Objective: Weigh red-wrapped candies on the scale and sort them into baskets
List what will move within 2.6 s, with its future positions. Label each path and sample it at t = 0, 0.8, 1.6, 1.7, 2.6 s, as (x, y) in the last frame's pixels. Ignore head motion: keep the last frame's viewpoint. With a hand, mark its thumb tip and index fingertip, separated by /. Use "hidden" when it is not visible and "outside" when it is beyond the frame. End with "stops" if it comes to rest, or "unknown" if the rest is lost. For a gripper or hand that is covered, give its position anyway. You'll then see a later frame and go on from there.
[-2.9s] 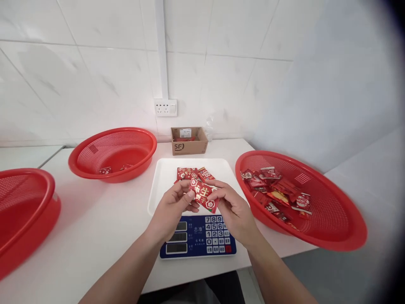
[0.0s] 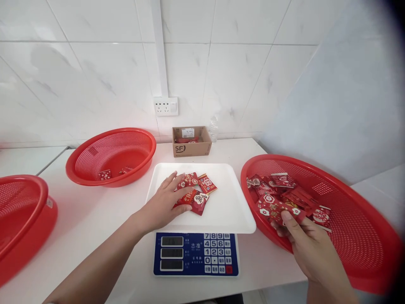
left hand: (189, 205)/(194, 189) (198, 225)/(202, 207) (205, 189)/(205, 177) (195, 174)/(198, 169) (174, 198)/(176, 191)

